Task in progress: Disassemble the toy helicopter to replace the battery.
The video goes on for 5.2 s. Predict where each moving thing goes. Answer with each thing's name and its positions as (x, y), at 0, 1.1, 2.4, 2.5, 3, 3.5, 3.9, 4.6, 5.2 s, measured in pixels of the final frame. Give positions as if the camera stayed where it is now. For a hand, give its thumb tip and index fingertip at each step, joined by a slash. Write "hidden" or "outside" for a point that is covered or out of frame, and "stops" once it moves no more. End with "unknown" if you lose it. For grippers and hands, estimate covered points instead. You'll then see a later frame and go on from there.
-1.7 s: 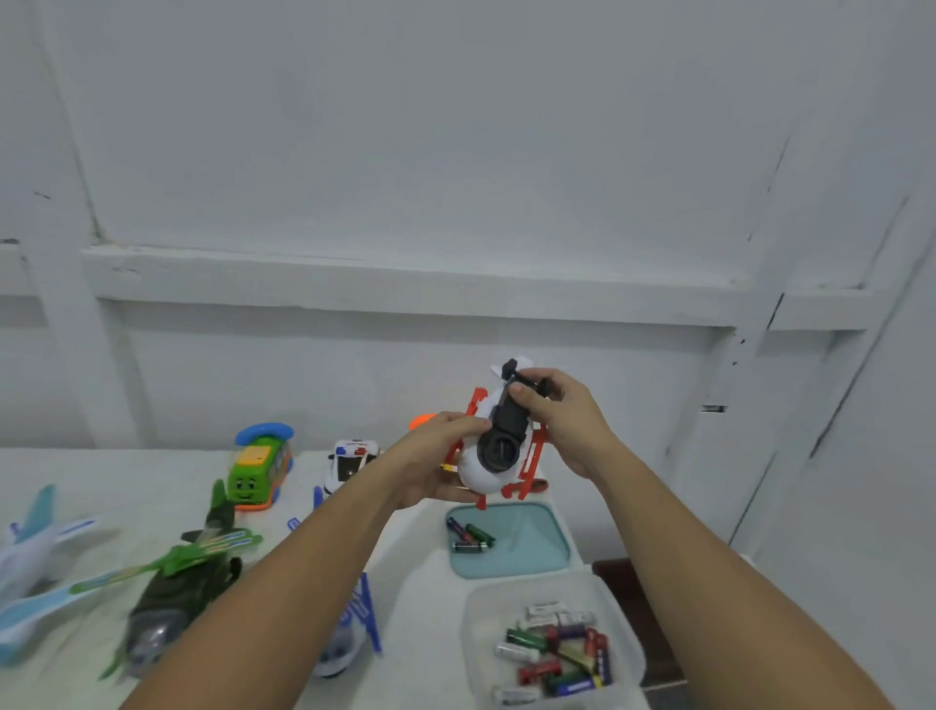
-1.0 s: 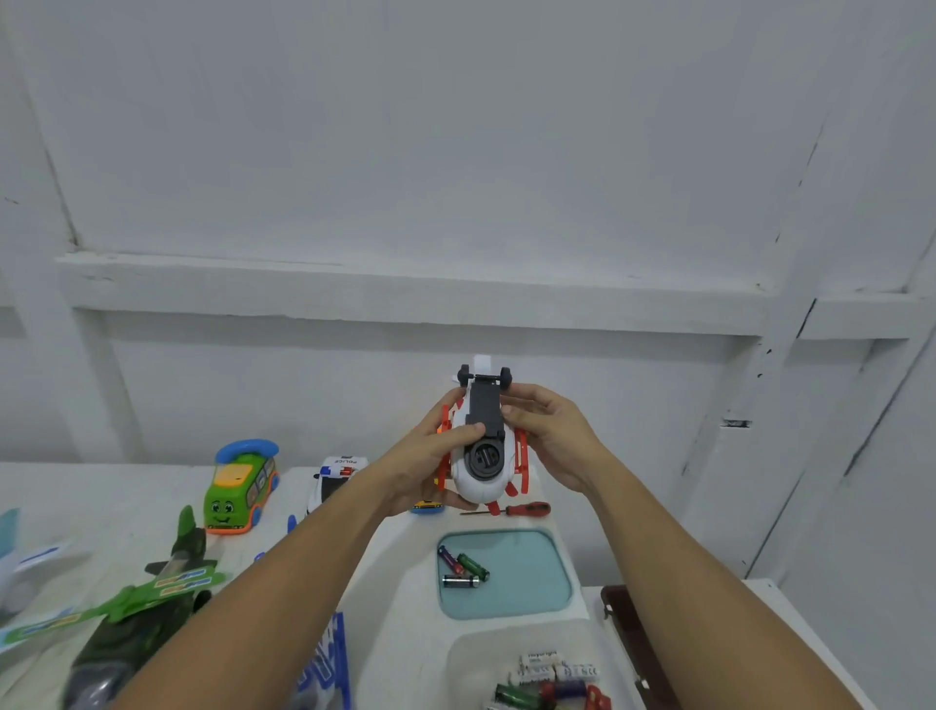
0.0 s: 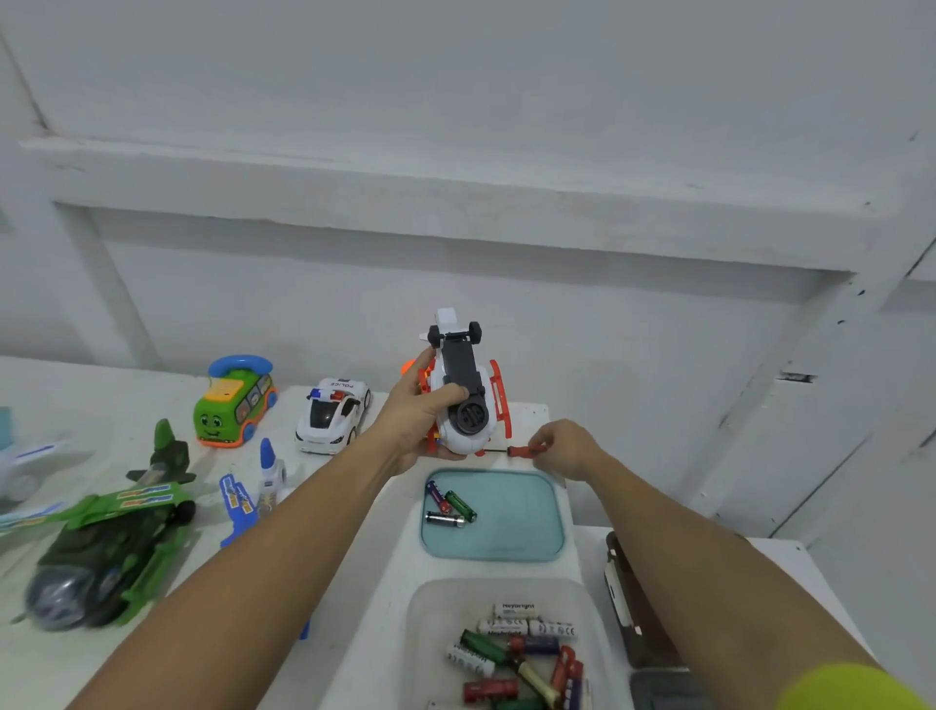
white and red toy helicopter: (462, 389) (473, 433) (470, 460) (472, 462) (473, 464) (475, 468) (475, 473) (477, 467) (472, 463)
red-handled screwdriver: (516, 451) (544, 327) (494, 363) (491, 366) (498, 368) (499, 370) (493, 377) (503, 369) (506, 343)
left hand: (468, 395)/(448, 348) (479, 442)/(450, 380) (475, 467)/(438, 405) (476, 468)/(437, 409) (476, 469)/(437, 409) (476, 473)/(440, 414) (478, 478)/(441, 419) (480, 465)/(444, 418) (467, 458)/(437, 415)
right hand: (537, 465)/(530, 450) (536, 305)/(549, 260) (492, 332)/(520, 295) (492, 332)/(510, 295) (491, 325)/(514, 308) (505, 326)/(505, 287) (498, 336)/(492, 290) (486, 353)/(488, 312) (501, 341)/(504, 270)

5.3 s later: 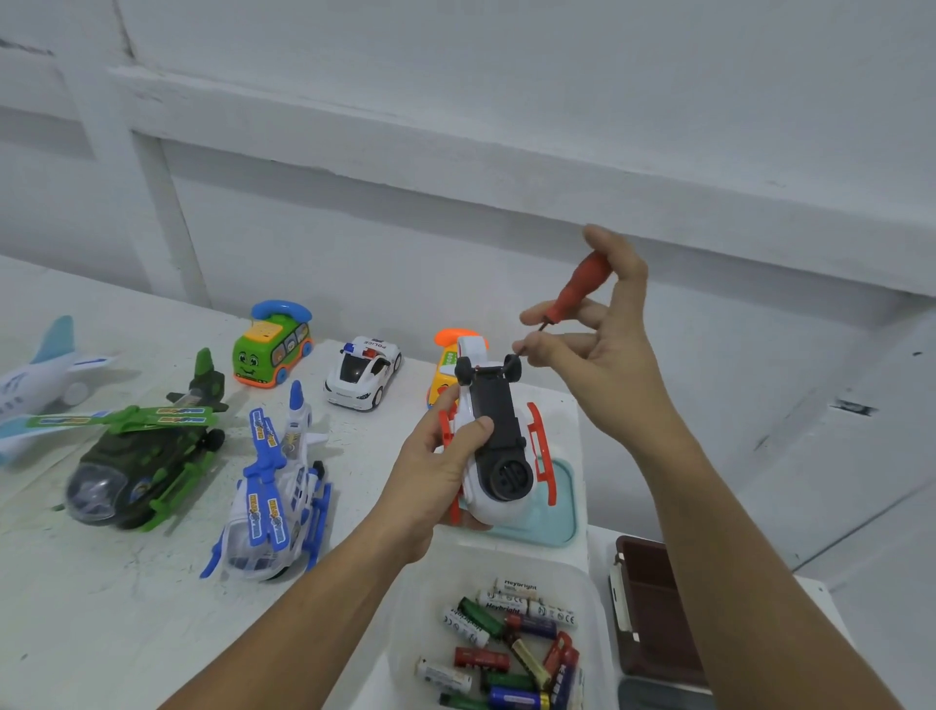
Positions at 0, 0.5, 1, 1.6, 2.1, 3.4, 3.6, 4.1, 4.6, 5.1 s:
white and red toy helicopter: (494, 435) (494, 429) (489, 440) (457, 474) (433, 506) (430, 540) (425, 535) (423, 526) (422, 516) (427, 528)
red-handled screwdriver: (569, 299) (566, 307) (544, 295) (566, 381) (578, 423) (593, 564) (611, 541) (500, 639) (522, 659) (606, 565)
red battery: hidden hidden hidden (472, 442) (463, 480) (463, 534) (457, 512) (458, 502) (453, 513) (459, 707)
black and white battery: hidden hidden hidden (457, 443) (445, 478) (442, 506) (442, 510) (443, 505) hidden hidden
left hand: (482, 416)/(468, 380) (478, 405)/(469, 374) (464, 396)/(454, 373) (455, 433)/(441, 394) (419, 464)/(424, 418) (434, 521)/(429, 449) (422, 502)/(414, 441) (420, 489)/(408, 433) (418, 483)/(406, 427) (423, 495)/(408, 436)
right hand: (535, 332)/(580, 234) (540, 334)/(584, 256) (527, 327)/(540, 230) (524, 416)/(578, 307) (527, 434)/(621, 359) (559, 565)/(610, 480) (563, 533)/(684, 475) (459, 599)/(507, 623) (489, 608)/(536, 672) (570, 532)/(660, 516)

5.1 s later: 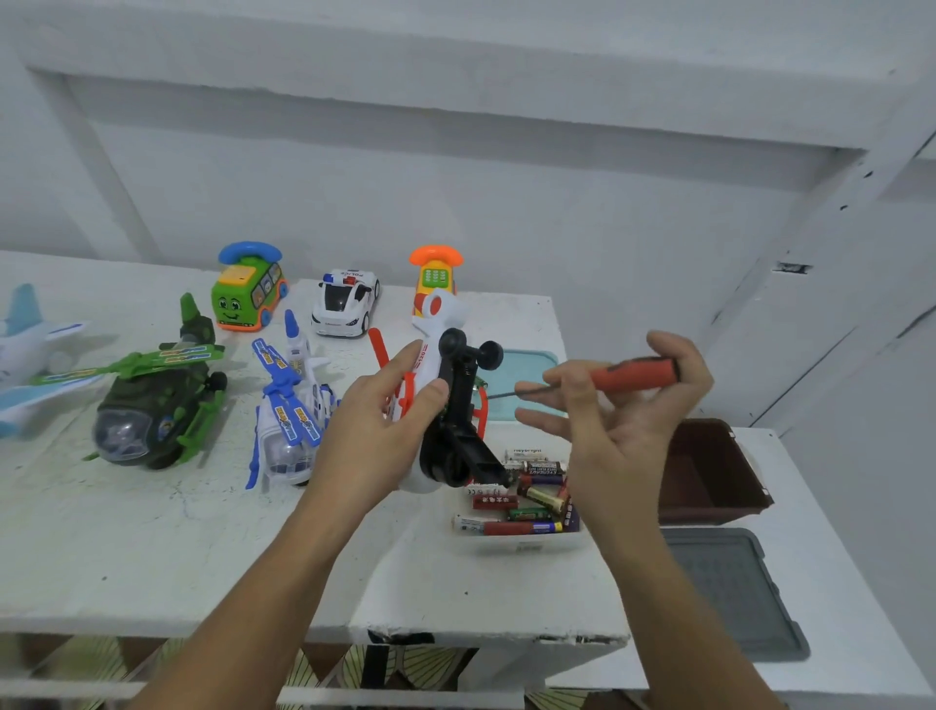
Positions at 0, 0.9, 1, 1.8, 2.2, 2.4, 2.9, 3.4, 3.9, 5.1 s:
white and red toy helicopter: (445, 401) (442, 397) (444, 397) (464, 406) (457, 401) (461, 402) (470, 399) (464, 398) (424, 357) (399, 316)
red-handled screwdriver: (603, 379) (558, 334) (568, 329) (613, 357) (542, 347) (557, 342) (573, 338) (597, 332) (572, 294) (484, 299)
green battery: hidden hidden hidden (478, 432) (474, 427) (477, 434) (481, 431) (523, 475) stops
left hand: (437, 372)/(412, 329) (428, 366)/(411, 326) (433, 367)/(416, 325) (459, 380)/(438, 337) (448, 373)/(433, 333) (452, 376)/(439, 333) (462, 374)/(446, 332) (454, 371)/(436, 330) (402, 324)/(387, 291) (370, 297)/(361, 271)
right hand: (570, 362)/(642, 330) (520, 331)/(575, 298) (535, 324)/(586, 294) (571, 344)/(611, 313) (498, 351)/(539, 314) (518, 346)/(552, 313) (533, 337)/(566, 309) (557, 329)/(589, 301) (554, 319)/(598, 262) (480, 339)/(471, 338)

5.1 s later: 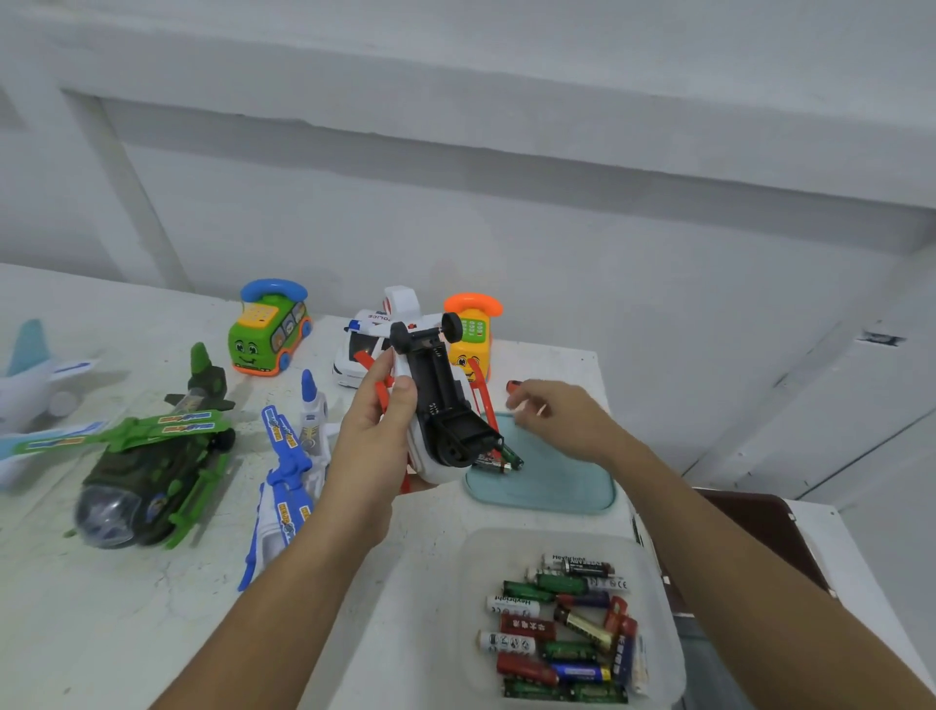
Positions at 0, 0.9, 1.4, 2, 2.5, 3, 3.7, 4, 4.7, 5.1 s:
white and red toy helicopter: (431, 398) (474, 425) (486, 429) (485, 435) (493, 430) (496, 433) (444, 402) (448, 409) (489, 423) (484, 424)
green battery: (507, 455) (561, 370) (494, 401) (481, 420) (487, 412) (489, 420) (439, 385) (443, 391) (479, 410) hidden
black and white battery: (491, 467) hidden hidden hidden hidden hidden hidden hidden (508, 373) (479, 407)
left hand: (400, 374)/(392, 342) (442, 404)/(442, 373) (454, 406)/(452, 377) (450, 405)/(447, 374) (458, 398)/(448, 358) (464, 399)/(453, 362) (410, 376)/(416, 351) (413, 383)/(420, 358) (454, 399)/(444, 366) (454, 399)/(437, 360)
right hand: (519, 412)/(509, 409) (557, 364)/(556, 334) (492, 391)/(506, 381) (480, 394)/(475, 389) (485, 395)/(509, 329) (484, 410)/(492, 368) (496, 460)/(498, 460) (506, 466)/(513, 472) (516, 358)/(524, 347) (477, 392)/(478, 391)

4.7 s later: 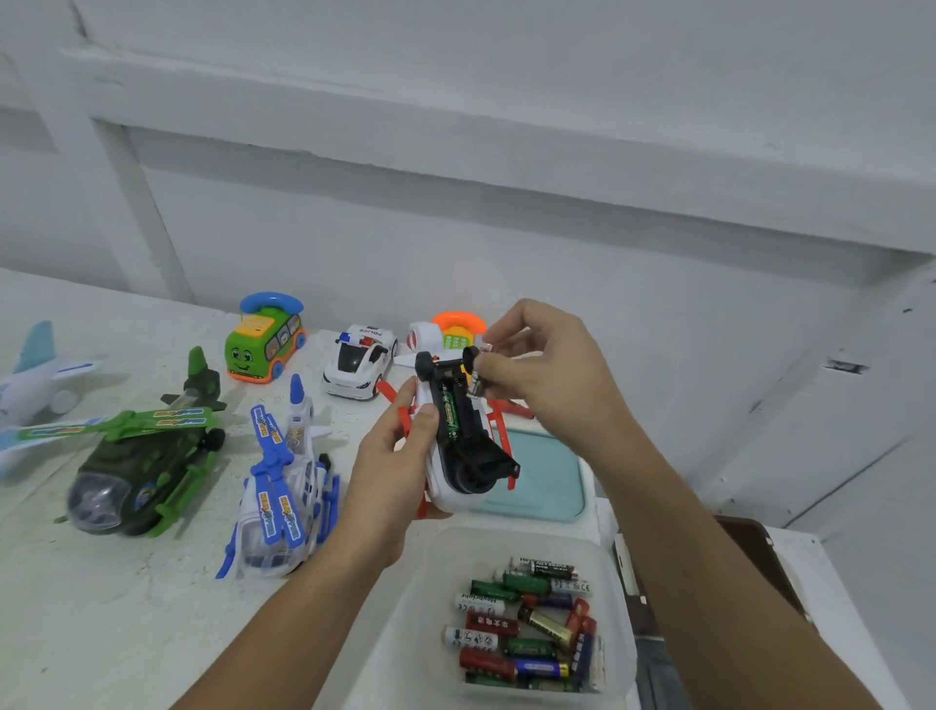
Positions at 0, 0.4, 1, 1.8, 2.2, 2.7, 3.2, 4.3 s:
white and red toy helicopter: (458, 423) (453, 424) (449, 425) (411, 402) (422, 409) (439, 417) (441, 417) (451, 417)
black and white battery: (477, 378) (449, 409) (446, 408) (402, 386) (413, 391) (429, 399) (430, 398) (440, 397)
purple battery: hidden hidden hidden hidden (479, 405) (447, 392) (440, 390) (450, 390)
left hand: (427, 400)/(419, 370) (426, 399)/(412, 364) (425, 402)/(418, 369) (383, 381)/(372, 356) (391, 389)/(383, 362) (408, 394)/(395, 365) (407, 395)/(398, 367) (420, 395)/(413, 366)
right hand: (482, 362)/(489, 352) (447, 393)/(448, 392) (455, 408)/(457, 391) (464, 444)/(461, 451) (481, 425)/(481, 403) (466, 405)/(451, 401) (439, 410)/(458, 399) (468, 408)/(472, 377)

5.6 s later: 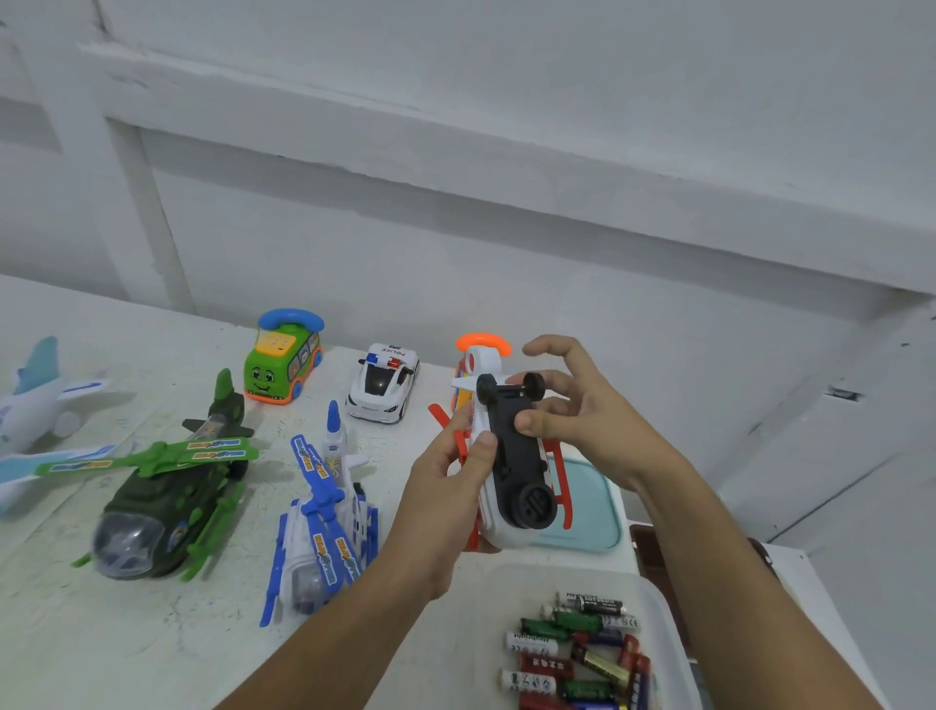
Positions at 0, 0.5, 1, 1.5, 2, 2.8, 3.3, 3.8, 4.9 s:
white and red toy helicopter: (513, 454) (551, 453) (531, 452) (528, 447) (530, 450) (534, 444) (536, 439) (540, 435) (544, 439)
red-handled screwdriver: (553, 436) (553, 436) (553, 436) (577, 350) (642, 313) (628, 335) (636, 335) (624, 327) (633, 323)
left hand: (485, 429)/(482, 395) (545, 437)/(516, 389) (521, 434)/(499, 396) (519, 429)/(498, 392) (524, 431)/(503, 398) (526, 426)/(504, 393) (526, 422)/(504, 393) (529, 419)/(510, 393) (538, 424)/(508, 389)
right hand: (512, 419)/(521, 356) (558, 419)/(549, 365) (539, 413)/(535, 398) (575, 361)/(576, 352) (612, 318)/(662, 250) (584, 348)/(634, 301) (627, 316)/(656, 312) (651, 303)/(643, 287) (614, 292)/(655, 289)

